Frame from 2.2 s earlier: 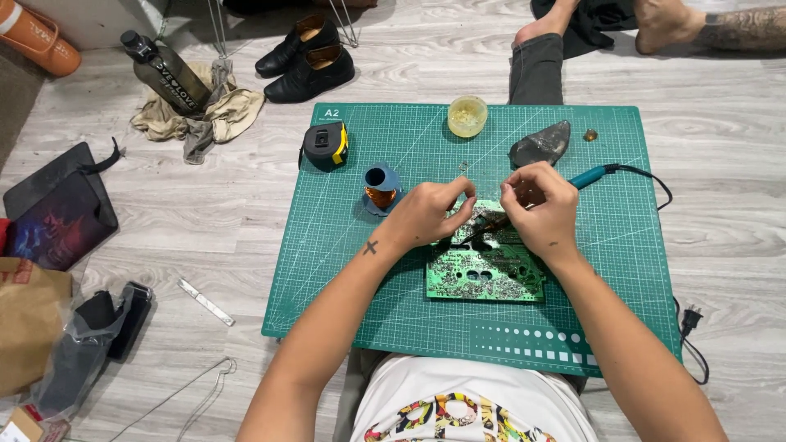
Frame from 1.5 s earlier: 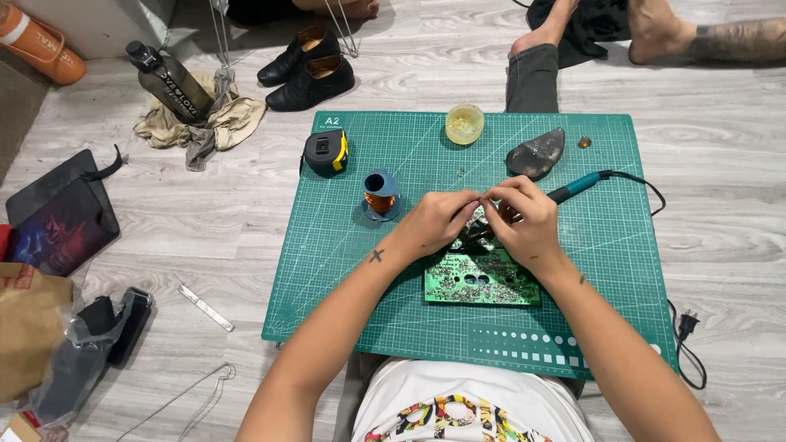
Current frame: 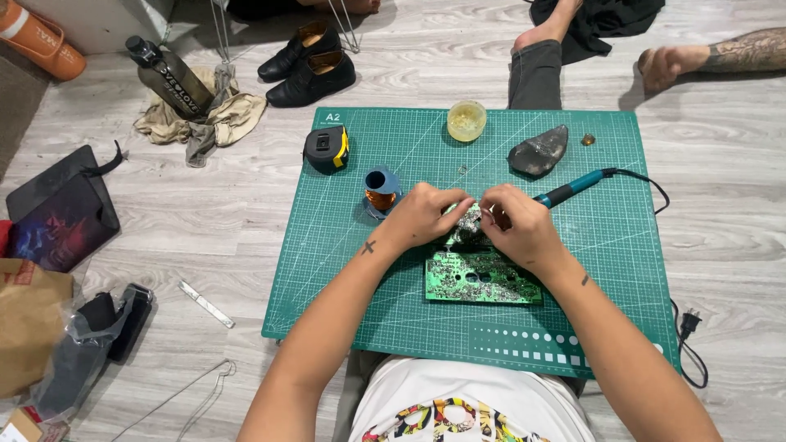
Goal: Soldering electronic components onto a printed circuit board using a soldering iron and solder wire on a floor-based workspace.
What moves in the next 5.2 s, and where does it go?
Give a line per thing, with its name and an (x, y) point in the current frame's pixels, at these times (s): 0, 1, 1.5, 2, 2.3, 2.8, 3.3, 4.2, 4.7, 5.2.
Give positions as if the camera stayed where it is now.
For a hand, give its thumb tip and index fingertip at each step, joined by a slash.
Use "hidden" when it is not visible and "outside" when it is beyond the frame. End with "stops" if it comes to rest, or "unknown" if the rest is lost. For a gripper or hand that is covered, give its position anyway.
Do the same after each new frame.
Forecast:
green cutting mat on lap table: (473, 231) (465, 233) (451, 249) (448, 246) (449, 251) (466, 242) (466, 242) (466, 242) (474, 239) (467, 225)
left hand: (465, 199)/(466, 206) (266, 286)/(271, 263) (283, 299)/(273, 270) (288, 299)/(274, 270) (289, 307)/(276, 278) (321, 363)/(300, 336) (326, 325)/(289, 315) (239, 318)/(246, 314) (294, 287)/(283, 275) (375, 288)/(384, 257)
right hand: (485, 203)/(482, 205) (645, 324)/(671, 279) (658, 340)/(667, 314) (656, 333)/(666, 303) (658, 339)/(664, 304) (607, 398)/(629, 373) (572, 369)/(586, 357) (772, 385)/(759, 361) (641, 308)/(653, 272) (590, 265)/(591, 226)

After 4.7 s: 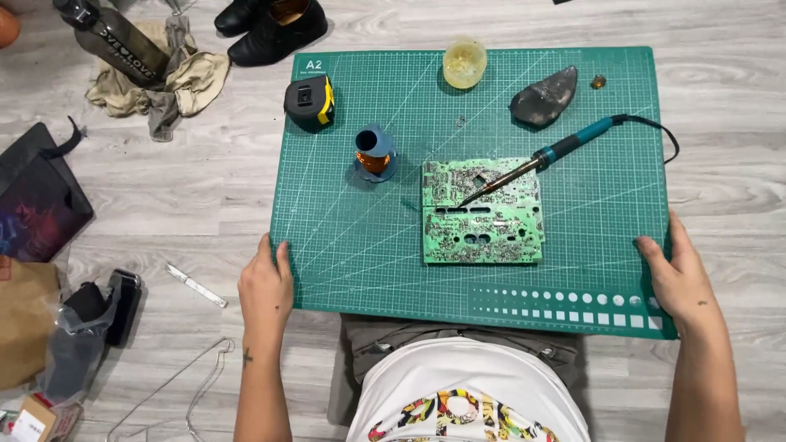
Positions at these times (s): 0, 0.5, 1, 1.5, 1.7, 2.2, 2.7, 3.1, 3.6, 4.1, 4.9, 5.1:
teal-handled soldering iron: (540, 160) (540, 160) (543, 153) (550, 152) (555, 153) (542, 147) stops
blue spool of copper wire: (373, 152) (373, 152) (373, 152) (373, 152) (373, 152) (373, 152) (380, 129) (400, 95) (370, 79) stops
left hand: (283, 247)/(271, 235) (368, 242)/(376, 208) (375, 223)/(403, 208) (407, 220)/(406, 215) (437, 177)/(433, 172) (469, 173)/(471, 163) (392, 150)/(399, 123) (406, 110)/(408, 101) (459, 148)/(469, 134) (449, 149)/(451, 156) (434, 128)/(439, 133) (439, 143)/(441, 145)
right hand: (644, 244)/(657, 206) (594, 203)/(597, 161) (550, 172)/(544, 147) (563, 161)/(551, 148) (563, 164)/(557, 150) (478, 179)/(461, 171) (482, 175)/(468, 180) (480, 180)/(460, 183) (474, 173)/(462, 175) (471, 167)/(456, 166) (496, 147)/(483, 156) (482, 153)/(473, 147)

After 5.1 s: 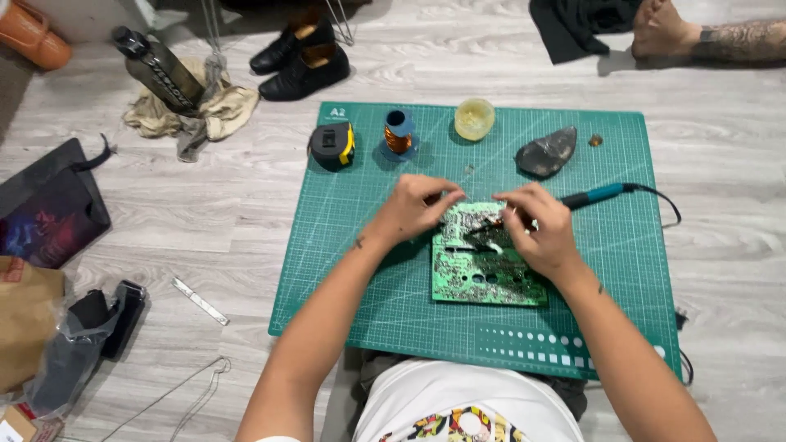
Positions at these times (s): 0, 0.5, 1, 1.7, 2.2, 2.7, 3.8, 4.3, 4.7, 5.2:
left hand: (461, 193)/(463, 195) (470, 203)/(474, 206) (468, 202)/(472, 210) (470, 199)/(472, 198) (467, 201)/(472, 199) (465, 199)/(467, 199) (461, 204)/(467, 209) (459, 209)/(466, 209) (456, 209)/(455, 208) (452, 206)/(450, 208)
right hand: (502, 205)/(493, 200) (488, 210)/(480, 208) (489, 211)/(480, 210) (490, 209)/(483, 204) (495, 204)/(485, 205) (478, 215)/(473, 208) (484, 215)/(477, 213) (484, 215)/(477, 212) (480, 214)/(475, 210) (539, 178)/(536, 180)

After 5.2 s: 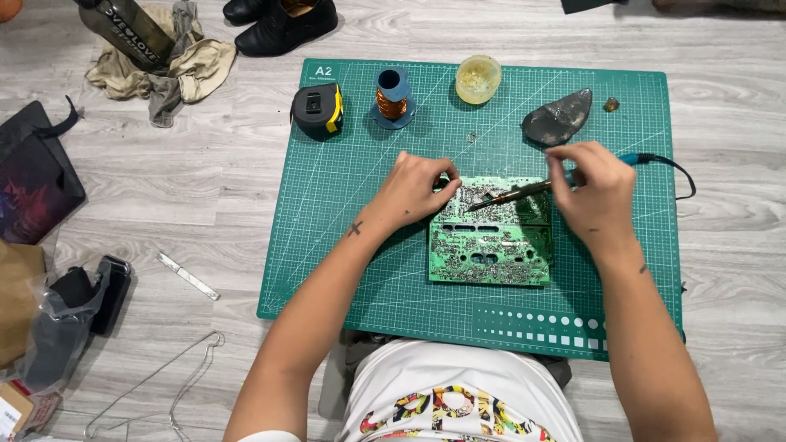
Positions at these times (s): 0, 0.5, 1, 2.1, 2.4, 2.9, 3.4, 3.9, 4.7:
left hand: (454, 181)/(451, 183) (456, 182)/(453, 185) (461, 181)/(462, 180) (470, 173)/(474, 170) (471, 176)/(478, 173) (470, 179)/(469, 176) (469, 191)/(469, 189) stops
right hand: (552, 150)/(549, 152) (539, 161)/(535, 159) (503, 176)/(500, 170) (489, 173)/(488, 162) (488, 175)/(484, 175) (484, 185)/(484, 183) (484, 181)/(491, 188) (484, 184)/(489, 187) (486, 190)/(489, 189)

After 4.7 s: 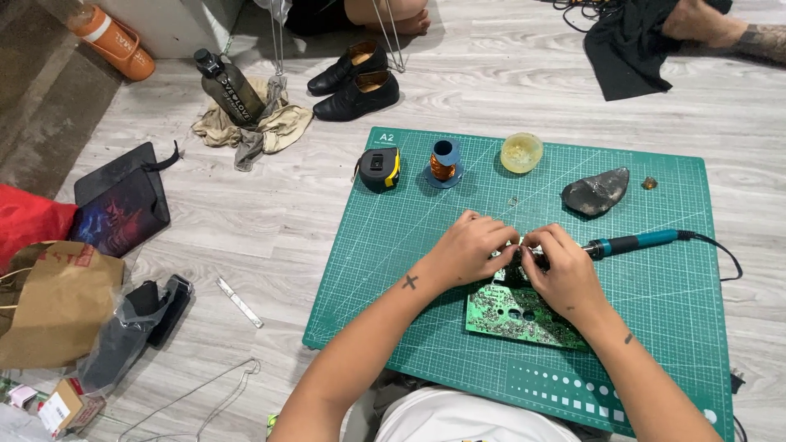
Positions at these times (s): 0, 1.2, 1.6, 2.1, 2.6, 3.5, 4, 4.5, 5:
teal-handled soldering iron: (599, 248) (599, 248) (599, 248) (598, 247) (634, 218) (604, 238) stops
left hand: (511, 246)/(513, 243) (496, 234)/(490, 234) (490, 238)/(490, 234) (479, 239)/(481, 235) stops
right hand: (524, 248)/(526, 247) (540, 242)/(539, 241) (631, 234)/(632, 228) (607, 261)/(599, 246) (647, 207)/(687, 202) (589, 234)/(582, 234) stops

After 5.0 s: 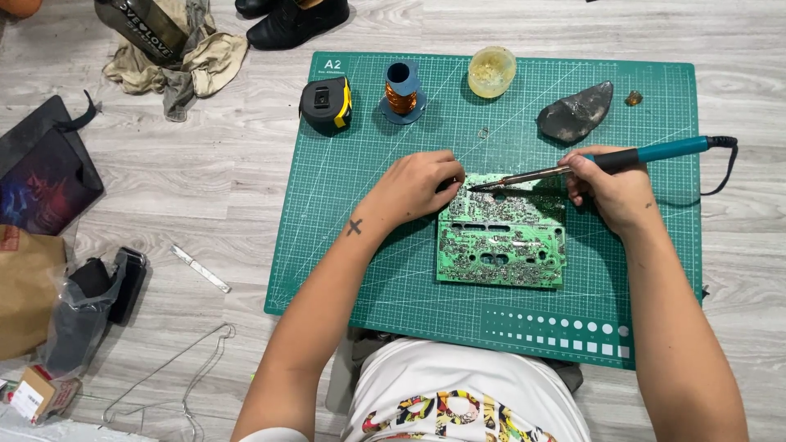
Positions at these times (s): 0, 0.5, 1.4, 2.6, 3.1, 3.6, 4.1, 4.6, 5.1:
left hand: (454, 183)/(454, 180) (454, 181)/(454, 179) (454, 180)/(454, 178) (342, 317)/(344, 304) (342, 302)/(345, 292) (352, 313)/(356, 305) (356, 326)/(360, 319) (373, 332)/(375, 328) (379, 333)/(378, 331)
right hand: (571, 158)/(565, 162) (570, 158)/(565, 161) (572, 157)/(566, 161) (589, 148)/(578, 152) (586, 150)/(578, 153) (586, 149)/(578, 153) (588, 151)/(579, 153) (587, 151)/(579, 154) (574, 160)/(571, 159)

